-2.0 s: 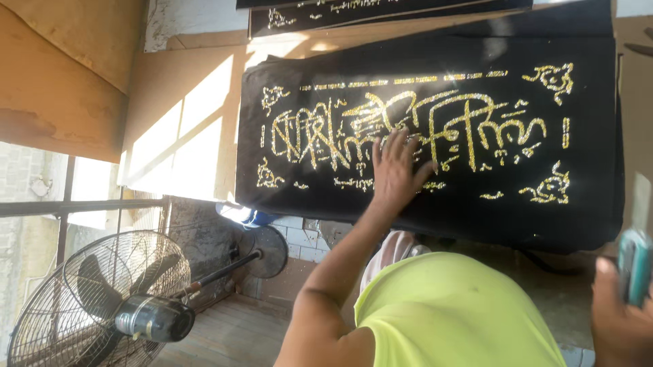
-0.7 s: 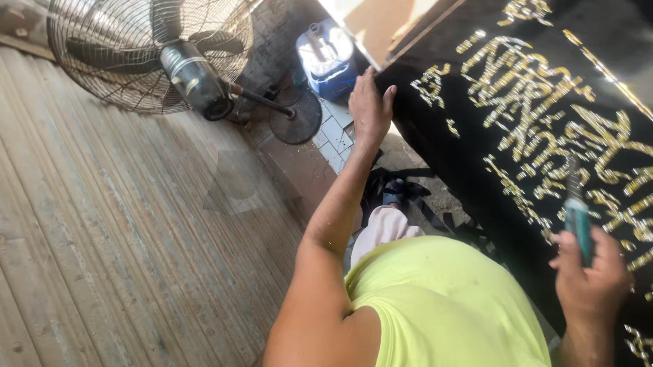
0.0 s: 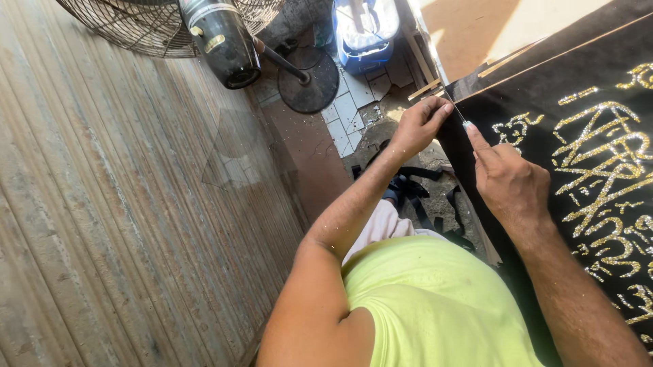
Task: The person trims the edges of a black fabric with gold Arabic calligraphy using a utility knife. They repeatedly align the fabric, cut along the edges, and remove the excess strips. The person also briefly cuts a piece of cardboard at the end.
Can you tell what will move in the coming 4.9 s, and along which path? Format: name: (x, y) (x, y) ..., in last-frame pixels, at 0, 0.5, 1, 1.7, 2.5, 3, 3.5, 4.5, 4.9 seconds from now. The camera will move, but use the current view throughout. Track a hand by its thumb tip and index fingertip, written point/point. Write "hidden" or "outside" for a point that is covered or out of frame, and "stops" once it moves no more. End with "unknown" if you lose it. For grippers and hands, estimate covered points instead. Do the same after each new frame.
teal utility knife: (467, 125) (457, 115) (504, 203) outside outside outside outside (484, 150) (479, 152)
black panel with gold calligraphy and dashed border: (597, 204) (597, 204) (597, 204) (597, 204) (591, 247) (636, 281) (616, 291) (628, 237) (628, 237)
black fabric strip: hidden hidden (458, 165) (399, 237) hidden hidden hidden hidden hidden
left hand: (448, 107)/(448, 109) (447, 109)/(442, 110) (418, 108)/(413, 109) (324, 129)/(315, 124) (510, 268)/(519, 240) (470, 225)/(454, 204) (471, 155)/(471, 144) (458, 128)/(458, 128) (459, 134)/(455, 131)
right hand: (476, 156)/(468, 130) (473, 153)/(463, 128) (520, 240)/(509, 213) outside outside outside outside (494, 179)/(487, 153) (490, 182)/(477, 155)

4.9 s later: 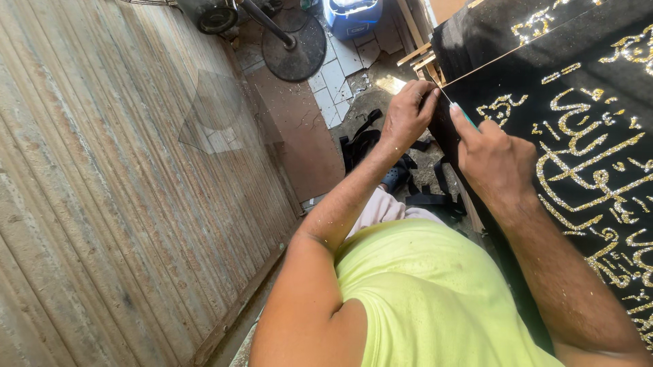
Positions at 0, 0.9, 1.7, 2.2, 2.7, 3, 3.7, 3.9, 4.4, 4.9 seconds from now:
teal utility knife: (454, 106) (476, 142) outside outside outside outside outside outside outside outside
black panel with gold calligraphy and dashed border: (602, 199) (602, 199) (602, 199) (602, 199) (615, 198) (636, 219) outside outside outside hidden
black panel with gold calligraphy and solid-line border: (500, 25) (500, 25) (500, 25) (500, 25) (500, 25) (500, 25) (500, 25) (500, 25) (615, 200) (624, 193)
black fabric strip: hidden (450, 128) (449, 221) (481, 304) hidden hidden hidden hidden hidden hidden
left hand: (437, 92)/(433, 89) (424, 88)/(422, 87) (335, 74)/(333, 76) (526, 241)/(492, 211) (577, 267)/(558, 251) (557, 225)/(549, 225) outside outside outside (625, 264)/(650, 224)
right hand: (465, 137)/(452, 110) (492, 174)/(477, 149) outside outside outside outside outside outside outside (649, 350)/outside

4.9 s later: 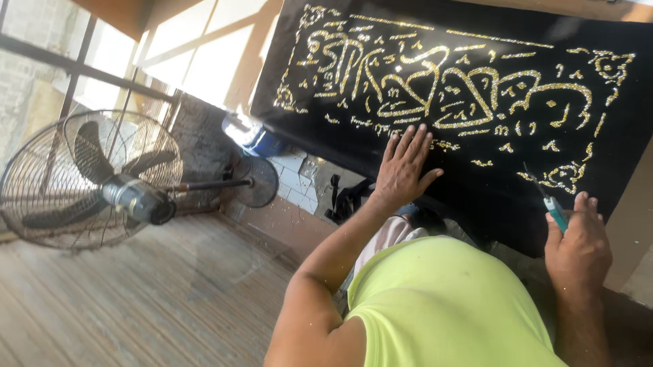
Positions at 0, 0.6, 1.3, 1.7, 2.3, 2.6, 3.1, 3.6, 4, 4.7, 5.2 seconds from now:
teal utility knife: (552, 205) (589, 221) (392, 127) (232, 134) (236, 132) (308, 161) (332, 166) (597, 245) outside (652, 260) (421, 189)
black panel with gold calligraphy and solid-line border: (449, 107) (438, 107) (428, 95) (442, 83) (442, 83) (442, 83) (442, 83) (442, 83) (442, 83) (464, 116) (424, 107)
black fabric strip: hidden hidden hidden hidden hidden (288, 152) (299, 161) (318, 214) (340, 241) hidden hidden
left hand: (442, 171)/(428, 133) (426, 184)/(411, 148) (252, 128)/(256, 125) (247, 129)/(254, 127) (248, 130)/(251, 131) (244, 135)/(248, 136) (218, 150)/(223, 151) (167, 206)/(171, 205) (390, 168)/(332, 170) (349, 147)/(333, 137) (307, 167)/(310, 166)
right hand: (550, 215)/(582, 204) (573, 240)/(598, 241) (391, 151)/(398, 147) (250, 145)/(232, 132) (255, 140)/(241, 131) (321, 171)/(307, 158) (355, 180)/(335, 166) (623, 269)/(592, 245) outside (637, 283)/outside (429, 206)/(428, 188)

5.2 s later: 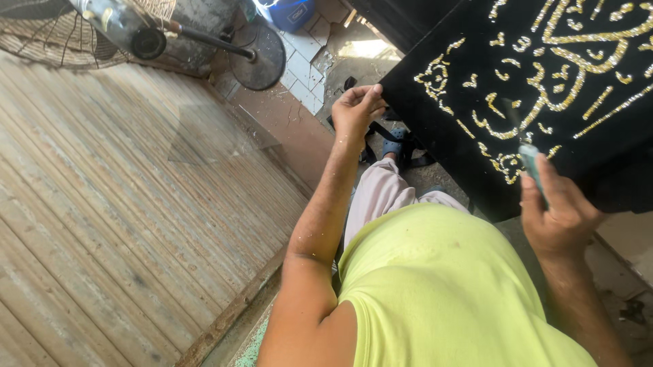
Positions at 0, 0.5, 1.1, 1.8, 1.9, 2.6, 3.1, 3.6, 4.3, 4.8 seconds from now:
teal utility knife: (529, 155) (424, 111) (404, 119) (390, 108) (404, 116) (414, 106) (412, 108) (415, 92) (405, 106) (436, 119)
black panel with gold calligraphy and solid-line border: (556, 71) (444, 54) stops
left hand: (377, 88)/(376, 90) (391, 103)/(390, 103) (392, 108)/(393, 108) (390, 106)/(392, 108) (390, 106)/(392, 108) (405, 97)/(403, 101) (402, 100)/(402, 96) (401, 106)/(393, 93) (402, 103)/(402, 102) (399, 106)/(396, 105)
right hand: (527, 175)/(541, 156) (437, 133)/(431, 109) (426, 142)/(410, 122) (412, 129)/(397, 109) (422, 138)/(407, 116) (430, 130)/(419, 104) (431, 131)/(417, 110) (431, 115)/(418, 91) (423, 129)/(409, 108) (448, 143)/(438, 119)

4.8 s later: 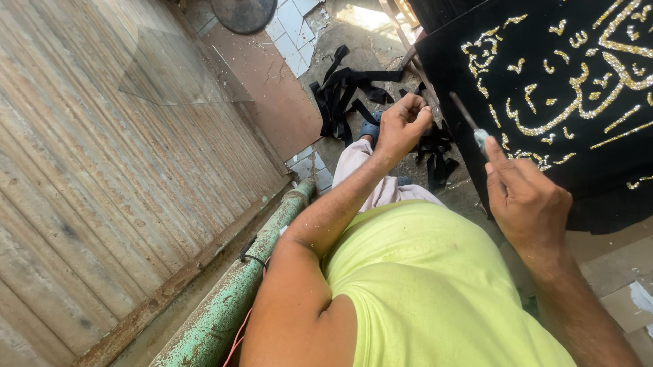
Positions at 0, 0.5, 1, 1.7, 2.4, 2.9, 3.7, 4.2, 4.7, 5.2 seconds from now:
teal utility knife: (482, 138) (454, 120) (439, 111) (454, 120) (462, 111) (458, 127) (531, 133) (634, 284) (634, 302) (606, 195)
black panel with gold calligraphy and solid-line border: (571, 76) (571, 76) (571, 76) (571, 76) (571, 76) (571, 76) (564, 72) (609, 135) (610, 127) (537, 126)
left hand: (430, 110)/(426, 108) (436, 108)/(432, 110) (434, 111)/(430, 106) (437, 111)/(435, 111) (434, 118)/(428, 103) (442, 120)/(440, 119) (443, 131)/(443, 129) (458, 164)/(458, 155) (449, 227)/(441, 212) (327, 22)/(322, 7)
right hand: (486, 166)/(485, 139) (465, 150)/(459, 123) (454, 137)/(442, 112) (471, 149)/(460, 123) (475, 140)/(468, 115) (476, 156)/(465, 131) (525, 162)/(548, 132) (607, 295)/(623, 286) (614, 312)/(617, 312) (587, 207)/(601, 217)

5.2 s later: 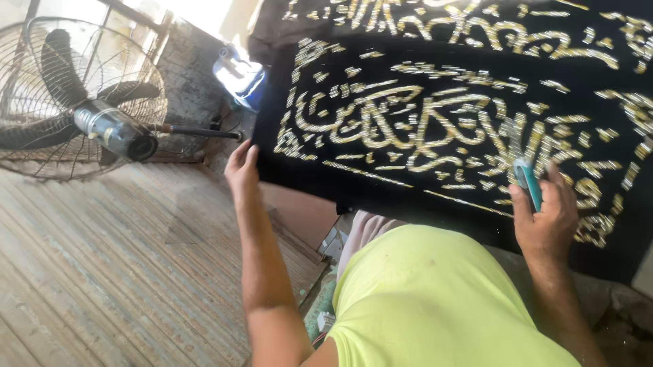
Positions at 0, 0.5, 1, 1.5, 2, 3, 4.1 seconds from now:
teal utility knife: (523, 171) (551, 164) (285, 100) (285, 104) (282, 101) (452, 202) outside
black panel with gold calligraphy and solid-line border: (449, 138) (500, 126) (503, 102) (503, 102) (503, 102) (503, 102) (479, 88)
black fabric strip: hidden hidden hidden hidden hidden (340, 169) (511, 278)
left hand: (255, 147)/(250, 139) (296, 100)/(296, 92) (282, 99)/(291, 100) (283, 98)/(288, 100) (284, 101)/(284, 102) (217, 134)/(221, 136) (468, 162)/(468, 164)
right hand: (514, 189)/(534, 191) (526, 180)/(536, 178) (303, 115)/(286, 94) (306, 119)/(286, 106) (298, 113)/(281, 102) (482, 229)/(457, 210) outside

